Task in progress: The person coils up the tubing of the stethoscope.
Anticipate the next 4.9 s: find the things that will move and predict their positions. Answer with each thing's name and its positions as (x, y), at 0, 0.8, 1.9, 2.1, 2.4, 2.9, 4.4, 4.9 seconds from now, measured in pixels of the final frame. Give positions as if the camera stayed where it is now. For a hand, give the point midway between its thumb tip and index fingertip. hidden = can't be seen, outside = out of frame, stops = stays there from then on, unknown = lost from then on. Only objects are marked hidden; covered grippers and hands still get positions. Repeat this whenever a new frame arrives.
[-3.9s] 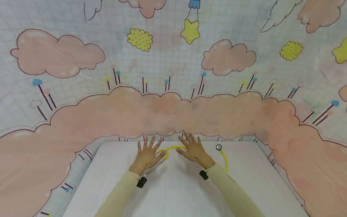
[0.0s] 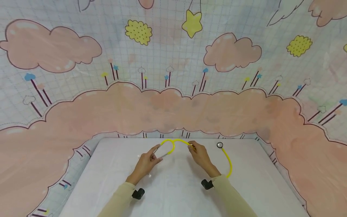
yellow stethoscope: (182, 141) (182, 139) (176, 159) (175, 159) (181, 159) (181, 169) (184, 155) (178, 155)
left hand: (158, 152) (152, 145) (161, 150) (162, 151) (164, 154) (171, 164) (170, 160) (165, 154)
right hand: (184, 145) (188, 152) (175, 170) (173, 172) (175, 170) (176, 164) (183, 154) (179, 161)

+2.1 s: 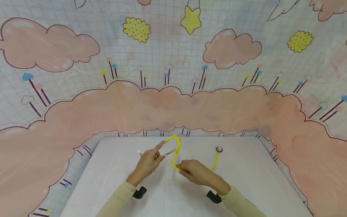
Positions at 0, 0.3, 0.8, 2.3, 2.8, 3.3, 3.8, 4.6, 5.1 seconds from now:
yellow stethoscope: (175, 157) (181, 157) (182, 167) (184, 153) (179, 153) (173, 149) (169, 148) (171, 154) (177, 158)
left hand: (162, 149) (165, 153) (172, 163) (170, 158) (165, 152) (157, 146) (153, 144) (159, 148) (164, 154)
right hand: (174, 170) (176, 168) (176, 162) (183, 152) (179, 159) (182, 162) (186, 162) (185, 165) (186, 160)

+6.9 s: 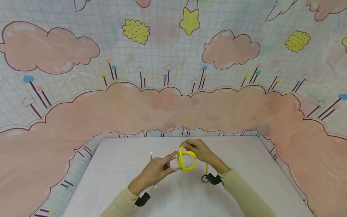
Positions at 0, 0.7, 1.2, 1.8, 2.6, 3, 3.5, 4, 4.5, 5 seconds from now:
yellow stethoscope: (183, 162) (176, 152) (173, 149) (168, 146) (168, 149) (171, 151) (178, 158) (182, 167) (185, 174) (186, 173)
left hand: (174, 162) (167, 152) (163, 149) (158, 145) (157, 145) (162, 149) (171, 158) (175, 166) (179, 174) (180, 171)
right hand: (179, 147) (177, 153) (177, 159) (177, 162) (177, 169) (180, 167) (180, 165) (181, 163) (182, 164) (182, 158)

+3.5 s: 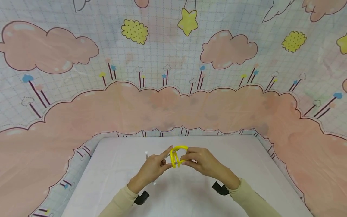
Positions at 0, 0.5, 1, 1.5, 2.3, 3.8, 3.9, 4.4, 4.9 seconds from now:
yellow stethoscope: (176, 157) (180, 166) (183, 173) (185, 171) (176, 155) (174, 152) (174, 152) (176, 154) (176, 155)
left hand: (169, 157) (174, 165) (177, 172) (179, 170) (169, 155) (166, 152) (167, 152) (169, 155) (169, 155)
right hand: (178, 164) (180, 162) (181, 163) (181, 157) (180, 154) (179, 161) (179, 161) (179, 154) (182, 151)

